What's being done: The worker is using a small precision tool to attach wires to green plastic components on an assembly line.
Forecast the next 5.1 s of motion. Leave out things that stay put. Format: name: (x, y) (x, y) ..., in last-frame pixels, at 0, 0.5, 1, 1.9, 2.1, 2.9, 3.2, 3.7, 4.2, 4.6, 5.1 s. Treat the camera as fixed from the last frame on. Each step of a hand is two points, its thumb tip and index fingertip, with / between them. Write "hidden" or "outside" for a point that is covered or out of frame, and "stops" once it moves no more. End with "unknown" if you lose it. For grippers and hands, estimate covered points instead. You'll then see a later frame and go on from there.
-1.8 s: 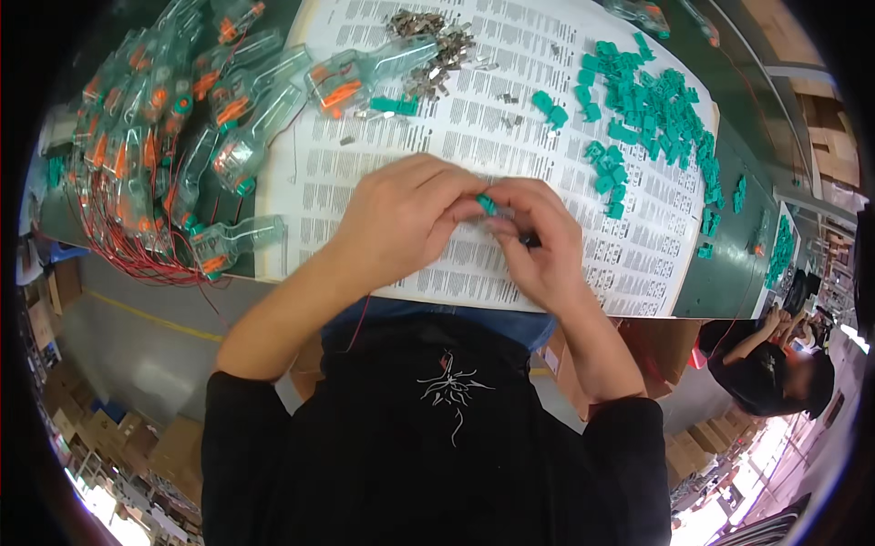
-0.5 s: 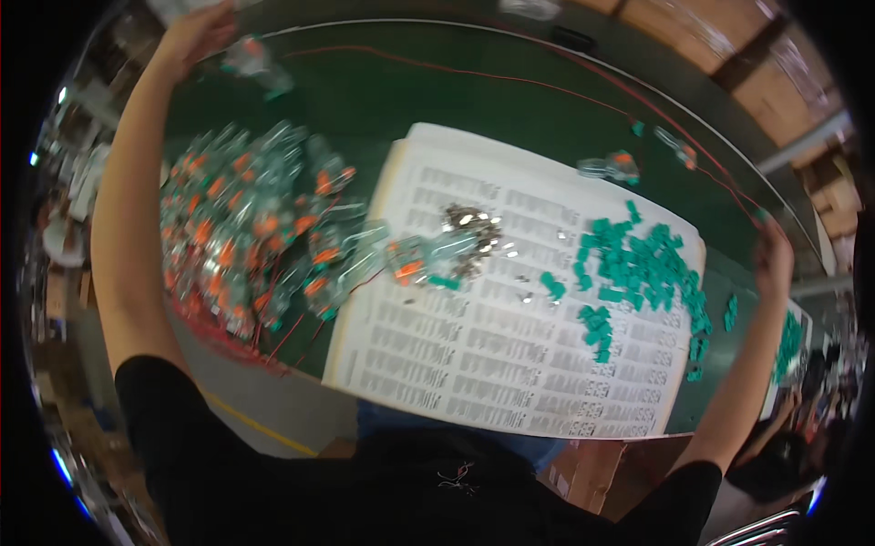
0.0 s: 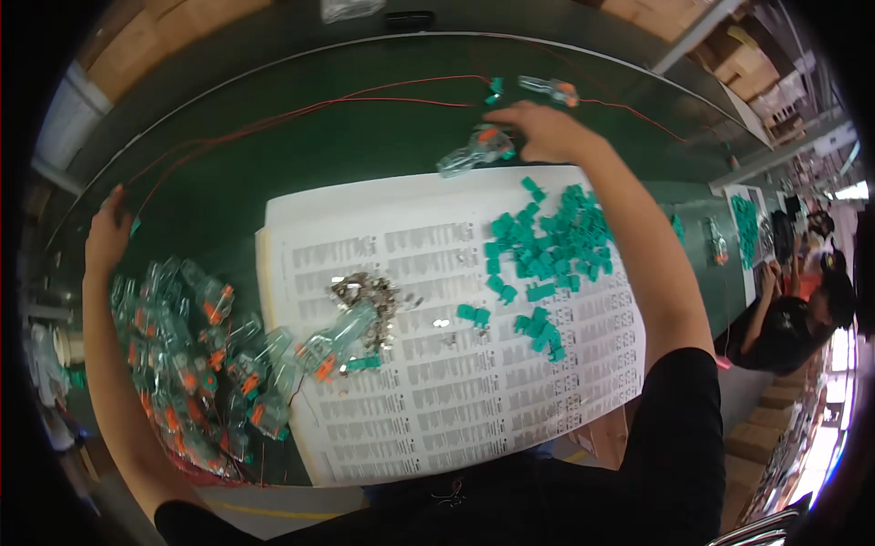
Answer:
small black-handled screwdriver: hidden hidden (369, 141) (433, 484) (444, 518) (499, 345) (497, 345) (503, 374) (492, 388) (488, 297) (460, 358)
clear and orange plastic housing with red wire: (123, 193) (105, 233) (105, 233) (105, 233) (105, 233) (105, 233) (105, 233) (105, 233) (105, 233) hidden hidden
clear and orange plastic housing with red wire: (477, 150) (370, 168) hidden hidden hidden hidden hidden hidden hidden hidden hidden
red and black wire lead: hidden (456, 133) (336, 157) (406, 534) (374, 540) (411, 438) (395, 466) (397, 466) (444, 384) (392, 428) (403, 410)
green plastic connector base: hidden hidden hidden hidden hidden (476, 324) (476, 324) (476, 324) (476, 324) (476, 322) (451, 384)
green plastic connector cover: hidden hidden hidden hidden hidden (462, 318) (462, 318) (462, 318) (462, 318) (463, 313) (442, 367)
left hand: (124, 214)/(121, 183) (292, 153)/(316, 137) (293, 191)/(297, 161) (152, 412)/(152, 400) (379, 421)/(397, 398) (414, 364)/(433, 370) (429, 380)/(440, 383) (427, 380)/(433, 376) (429, 389)/(431, 379) (410, 427)/(407, 422) (416, 404)/(414, 404)
right hand: (522, 149)/(491, 119) (361, 186)/(373, 147) (394, 167)/(386, 136) (608, 438)/(617, 390) (449, 505)/(469, 481) (447, 372)/(445, 356) (443, 379)/(436, 369) (442, 376)/(444, 368) (449, 389)/(449, 380) (476, 324)/(477, 297) (460, 365)/(463, 343)

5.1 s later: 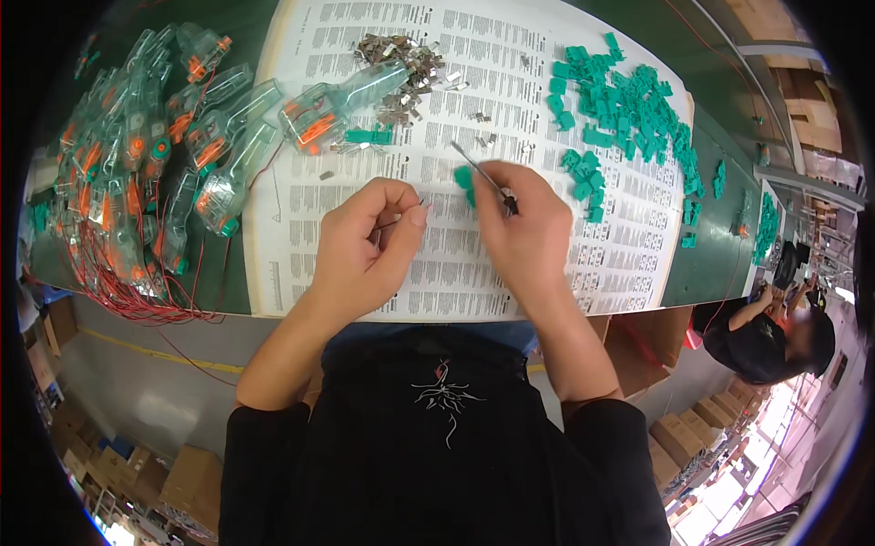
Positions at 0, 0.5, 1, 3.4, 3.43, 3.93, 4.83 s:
small black-handled screwdriver: (485, 177) (472, 213) (528, 137) (510, 181) (513, 181) (515, 178) (484, 210)
red and black wire lead: (396, 221) (374, 207) (399, 183) (410, 170) (409, 171) (414, 174) (433, 215)
green plastic connector base: (473, 197) (455, 204) (450, 202) (450, 202) (450, 202) (450, 202) (459, 202)
left hand: (416, 217)/(413, 217) (391, 204)/(388, 201) (430, 182)/(422, 179) (439, 178)/(442, 155) (438, 178)/(443, 155) (430, 182)/(430, 167) (439, 216)/(439, 206)
right hand: (483, 186)/(494, 160) (466, 226)/(466, 203) (535, 148)/(532, 129) (451, 182)/(459, 161) (452, 183)/(462, 161) (458, 188)/(464, 160) (472, 216)/(476, 207)

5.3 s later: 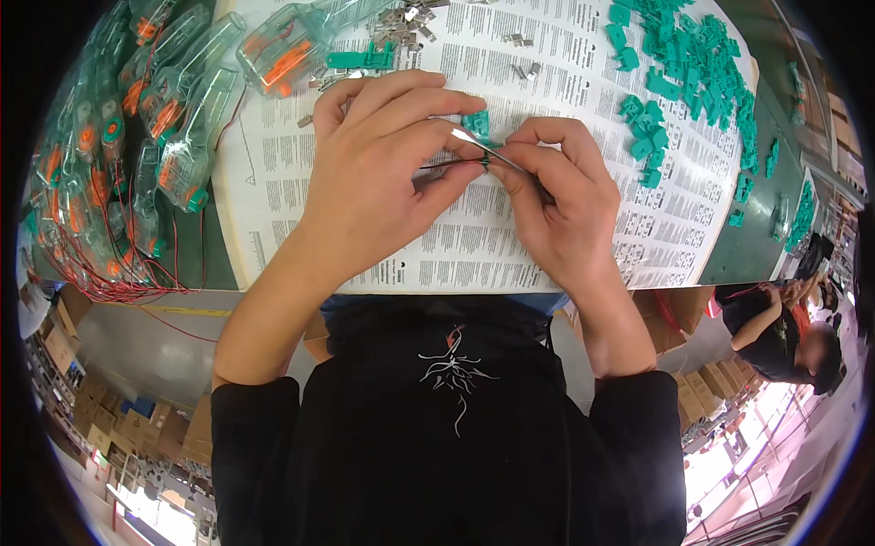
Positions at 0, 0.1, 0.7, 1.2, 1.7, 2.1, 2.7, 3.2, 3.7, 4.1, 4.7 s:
small black-handled screwdriver: (509, 162) (508, 163) (510, 166) (523, 129) (534, 139) (508, 164) (510, 165) (510, 163) (501, 159) (502, 159) (496, 122)
red and black wire lead: (448, 164) (448, 165) (446, 165) (436, 162) (437, 178) (437, 176) (436, 173) (439, 162) (431, 162) (433, 161) (416, 160)
green plastic connector base: (488, 154) (487, 155) (486, 154) (485, 149) (481, 150) (481, 150) (480, 149) (481, 151) (482, 151) (480, 152) (464, 156)
left hand: (456, 165)/(456, 154) (456, 165)/(458, 154) (458, 166)/(456, 157) (452, 162)/(449, 158) (453, 165)/(443, 169) unknown
right hand: (503, 166)/(506, 158) (505, 166)/(506, 158) (513, 168)/(508, 157) (508, 159)/(518, 150) (563, 172)/(548, 144) (572, 199)/(524, 161) (574, 204)/(526, 168) (568, 185)/(535, 164) (552, 184)/(523, 165) (564, 182)/(529, 164) (650, 89)/(636, 85)

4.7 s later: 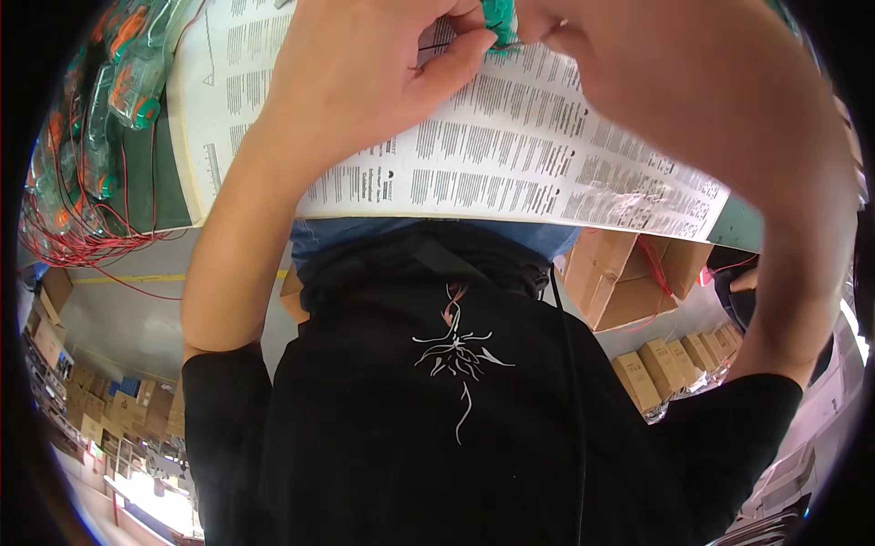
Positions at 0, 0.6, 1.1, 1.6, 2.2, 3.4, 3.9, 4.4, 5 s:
small black-handled screwdriver: (520, 44) hidden hidden outside outside (601, 20) (595, 19) (601, 23) (553, 34)
red and black wire lead: (435, 46) (452, 49) (465, 51) (487, 46) (469, 51) (466, 55) (464, 57) (467, 56) (471, 54)
green plastic connector base: (502, 40) (511, 44) (521, 49) (521, 48) (526, 50) (528, 51) (528, 52) (531, 51) (521, 49)
small metal contact: hidden hidden hidden outside outside (544, 35) (539, 36) (542, 36) (522, 42)
left hand: (478, 42)/(469, 27) (499, 32)/(497, 13) (481, 42)/(475, 32) (487, 51)/(488, 41) stops
right hand: (693, 37)/(678, 31) (600, 19)/(615, 38) (639, 18)/(622, 5) outside outside (545, 45)/(546, 25) (546, 46)/(545, 28) (547, 46)/(547, 29) (530, 57)/(539, 25)

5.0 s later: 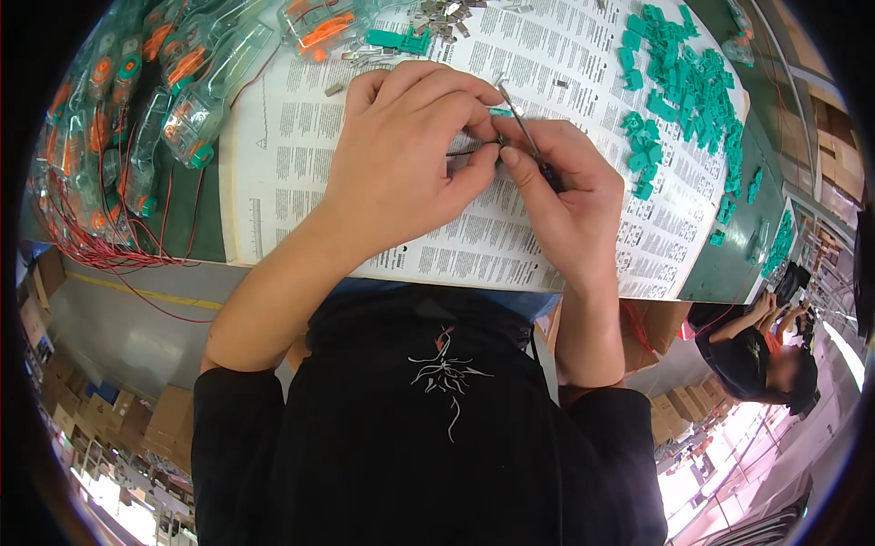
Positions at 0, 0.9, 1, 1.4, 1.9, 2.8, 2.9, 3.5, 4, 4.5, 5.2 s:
small black-handled screwdriver: (525, 132) (530, 131) (529, 134) (522, 133) (525, 140) (526, 131) (529, 129) (557, 100) (529, 143) (530, 143) (510, 141)
red and black wire lead: (461, 153) (451, 152) (453, 150) (464, 132) (451, 145) (450, 146) (448, 147) (451, 164) (455, 155) (461, 153) hidden
left hand: (477, 150)/(477, 141) (480, 148)/(477, 139) (477, 146)/(477, 136) (476, 144)/(487, 120) (464, 150)/(487, 111) (469, 152)/(473, 128) (468, 150)/(471, 128) (480, 147)/(465, 151) stops
right hand: (506, 153)/(514, 126) (514, 148)/(517, 134) (518, 146)/(524, 133) (517, 143)/(523, 135) (523, 142)/(528, 132) (521, 146)/(529, 137) (520, 142)/(529, 135) (566, 148)/(560, 130) (572, 165)/(552, 150) (577, 168)/(546, 147) (565, 183)/(537, 154)

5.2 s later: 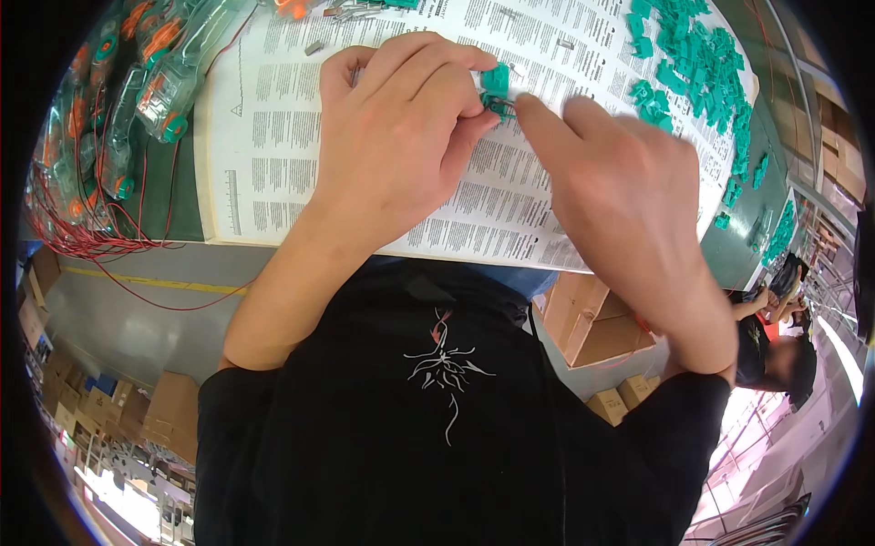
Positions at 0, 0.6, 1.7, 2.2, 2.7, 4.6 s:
small black-handled screwdriver: (509, 102) (520, 102) (498, 93) (511, 134) (503, 141) (483, 177)
left hand: (477, 113)/(461, 113) (482, 114)/(465, 111) (467, 111)/(468, 89) (460, 112)/(455, 103) (459, 104)/(433, 102) (459, 107)/(438, 91)
right hand: (570, 149)/(538, 117) (576, 124)/(540, 105) (528, 76)/(531, 70) (505, 136)/(507, 121) (501, 140)/(500, 124) (514, 140)/(501, 116)

